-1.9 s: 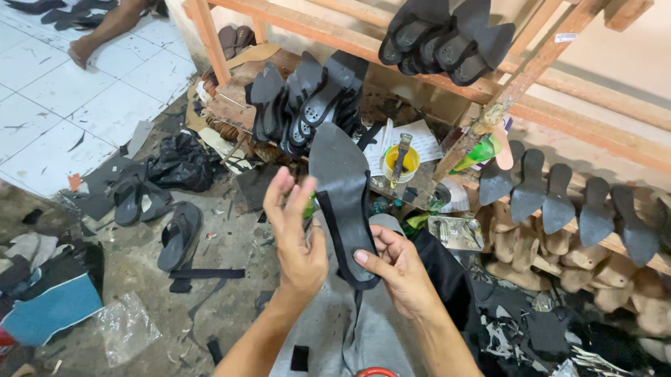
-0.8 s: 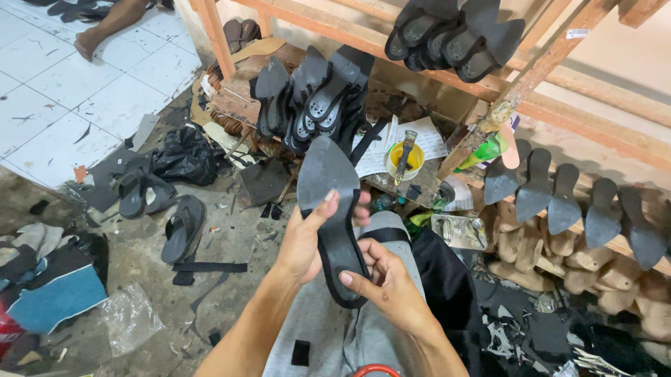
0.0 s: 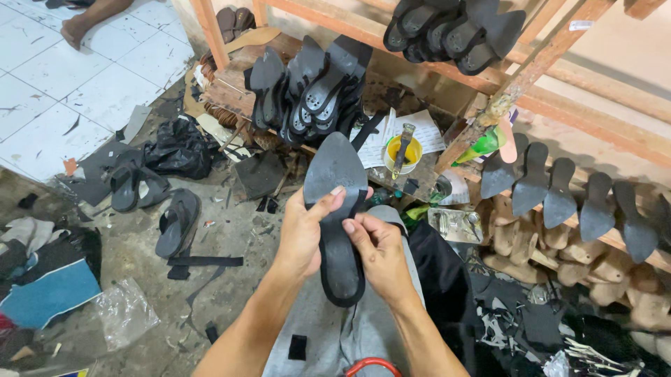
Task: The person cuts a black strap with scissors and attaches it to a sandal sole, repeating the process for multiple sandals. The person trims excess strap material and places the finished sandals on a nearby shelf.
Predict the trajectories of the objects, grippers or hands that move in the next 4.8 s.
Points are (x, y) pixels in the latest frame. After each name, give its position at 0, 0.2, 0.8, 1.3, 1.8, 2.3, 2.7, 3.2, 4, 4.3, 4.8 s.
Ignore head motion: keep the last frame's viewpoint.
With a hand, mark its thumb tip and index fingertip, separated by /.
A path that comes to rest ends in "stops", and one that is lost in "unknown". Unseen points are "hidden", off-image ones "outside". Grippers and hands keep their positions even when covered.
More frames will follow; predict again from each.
black pointed sandal sole with edge trim: (339, 218) (330, 208) (331, 255) (345, 256) (328, 223) (340, 200) (353, 192) (352, 205) (478, 13) stops
long black strap: (396, 227) (396, 227) (396, 227) (396, 227) (396, 227) (396, 227) (396, 227) (396, 227) (354, 248) (369, 243) (442, 221)
left hand: (339, 196)/(345, 184) (331, 186)/(338, 175) (340, 242)/(346, 217) (350, 241)/(356, 236) (326, 211)/(329, 207) (325, 216)/(332, 219) (309, 210)/(334, 216) (338, 205)/(352, 204) (354, 269)/(361, 253) (371, 264)/(371, 240) (395, 238)/(405, 222)
right hand: (346, 225)/(351, 242) (343, 244)/(340, 255) (402, 214)/(393, 223) (373, 195)/(369, 200) (347, 228)/(342, 224) (366, 227)/(354, 226) (373, 227)/(370, 216) (353, 269)/(350, 256) (355, 232)/(353, 196) (379, 252)/(378, 245) (450, 249)/(449, 247)

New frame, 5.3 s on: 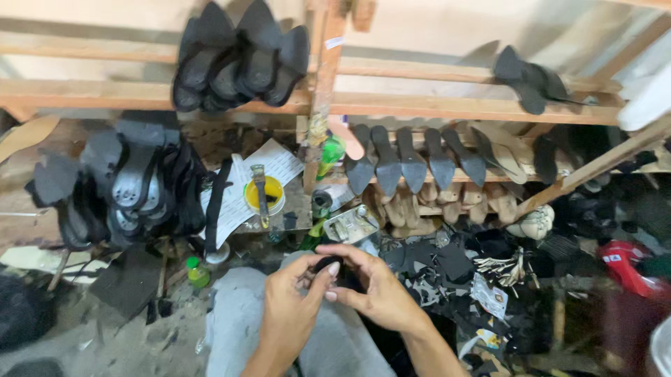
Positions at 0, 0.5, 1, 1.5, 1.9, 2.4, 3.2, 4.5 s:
black pointed sandal sole: (519, 80) (519, 80) (507, 74) (362, 189) (217, 301) (237, 351) (224, 348) (231, 346)
long black strap: (338, 267) (462, 233) (487, 199) (405, 267) (334, 289) (243, 317) (251, 352) outside
left hand: (332, 270)/(332, 264) (257, 278)/(262, 269) (261, 294)/(265, 285) (284, 284)/(286, 258) (192, 297)/(168, 274) (194, 321)/(240, 299) (199, 326)/(214, 308) (207, 327)/(220, 315)
right hand: (325, 297)/(322, 259) (533, 117)/(542, 110) (509, 97)/(537, 88) (414, 245)/(409, 228) (347, 251)/(325, 249) (278, 287)/(259, 281) (242, 313)/(231, 302) (244, 339)/(241, 331)

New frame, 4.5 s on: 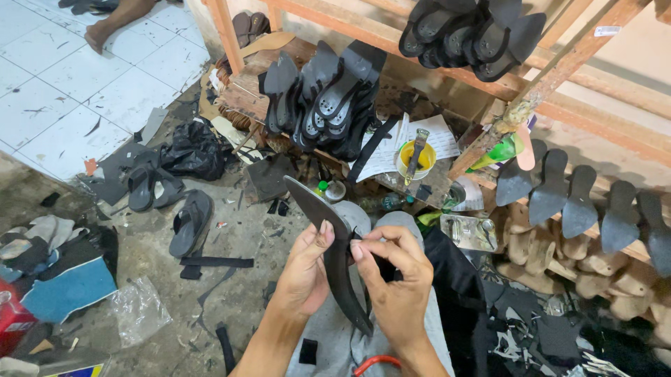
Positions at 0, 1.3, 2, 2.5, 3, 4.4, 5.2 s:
black pointed sandal sole: (335, 249) (326, 245) (327, 240) (332, 228) (304, 214) (328, 230) (322, 241)
long black strap: (377, 262) (373, 263) (367, 266) (367, 257) (363, 264) (382, 229) (376, 242)
left hand: (326, 226)/(338, 224) (309, 216)/(344, 222) (312, 211)/(347, 213) (329, 216)/(354, 231) (298, 193)/(319, 215) (284, 228)/(266, 214) (327, 206)/(333, 197)
right hand: (355, 247)/(357, 239) (359, 266)/(355, 249) (347, 278)/(351, 254) (354, 263)/(354, 248) (367, 279)/(363, 258) (377, 237)/(372, 221) outside/(382, 370)

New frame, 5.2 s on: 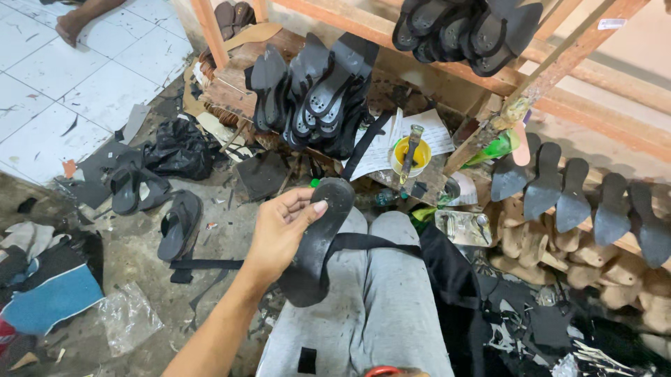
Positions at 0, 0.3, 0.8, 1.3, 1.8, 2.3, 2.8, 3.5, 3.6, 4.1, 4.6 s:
black pointed sandal sole: (317, 243) (313, 250) (322, 263) (309, 261) (302, 192) (342, 198) (315, 195) (285, 196) (283, 197) (318, 275) (335, 288)
long black strap: (372, 243) (369, 251) (361, 261) (359, 256) (372, 218) (367, 210) (378, 227) (373, 249) (373, 250) (384, 244) (398, 228)
red-handled scissors: (381, 371) (436, 301) (397, 244) (410, 240) outside outside stops
left hand: (321, 207)/(327, 197) (325, 221)/(330, 212) (336, 234)/(339, 227) (325, 232)/(326, 225) (314, 244)/(331, 228) (326, 216)/(334, 191) (310, 182)/(332, 193) (276, 177)/(296, 185) (272, 179)/(293, 186) (345, 259)/(323, 228) (356, 251)/(363, 240)
right hand: outside/(380, 369) (420, 312)/(430, 305) (388, 261)/(405, 232) (405, 251)/(420, 250) (375, 353)/(373, 331) (355, 231)/(352, 200) (378, 242)/(374, 227) (380, 264)/(383, 251) (376, 267)/(378, 252) (389, 227)/(380, 223) (391, 241)/(388, 222)

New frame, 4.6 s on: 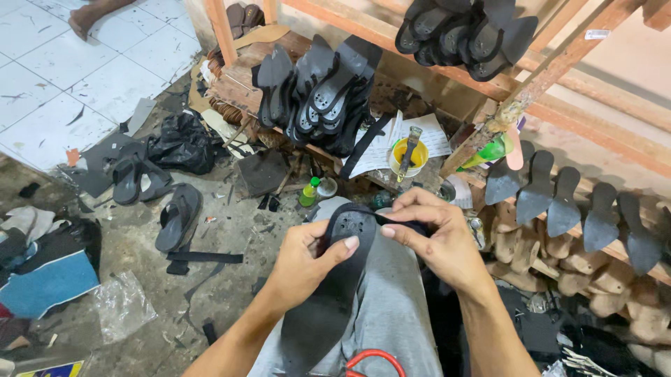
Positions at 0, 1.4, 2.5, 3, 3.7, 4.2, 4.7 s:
black pointed sandal sole: (330, 278) (333, 272) (321, 259) (336, 264) (351, 242) (334, 223) (337, 209)
long black strap: (393, 221) (377, 271) (368, 269) (414, 254) (374, 238) (394, 247) (388, 248)
red-handled scissors: (351, 368) (351, 368) (351, 368) (351, 368) (351, 368) outside (364, 314)
left hand: (352, 243)/(359, 233) (308, 204)/(335, 223) (288, 204)/(323, 228) (353, 275)/(349, 223) (355, 245)/(363, 241) (346, 204)/(348, 217) (341, 229)/(337, 205)
right hand: (386, 234)/(384, 216) (363, 268)/(362, 258) (373, 269)/(363, 268) (387, 255)/(383, 236) (392, 245)/(378, 227) outside/(346, 376) (370, 325)/(335, 326)

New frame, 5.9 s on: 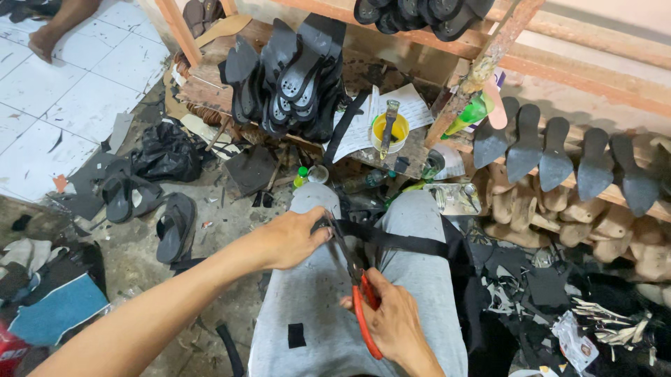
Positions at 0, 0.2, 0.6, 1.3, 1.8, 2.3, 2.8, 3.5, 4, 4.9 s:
black pointed sandal sole: (325, 223) (327, 224) (327, 224) (326, 221) (316, 222) (312, 217) (321, 212) (303, 206) (352, 207) (354, 225)
long black strap: (398, 241) (403, 240) (402, 235) (413, 237) stops
red-handled scissors: (358, 281) (358, 277) (360, 277) (358, 274) (377, 273) (381, 280) (366, 256) (359, 312) (356, 362) (356, 362)
left hand: (330, 233)/(327, 219) (333, 232)/(330, 219) (333, 231)/(331, 219) (329, 229)/(327, 214) (320, 212)/(324, 219) (306, 205)/(324, 213) (323, 222)/(326, 201) (299, 194)/(315, 195) (339, 220)/(347, 198) (339, 221)/(351, 208)
right hand: (342, 297)/(364, 295) (360, 292)/(348, 287) (379, 290)/(352, 303) (340, 292)/(368, 270) (368, 280)/(372, 290) (370, 298)/(376, 286) (350, 285)/(385, 254) (366, 344)/(371, 325) (351, 241)/(353, 231) (365, 176)/(361, 174)

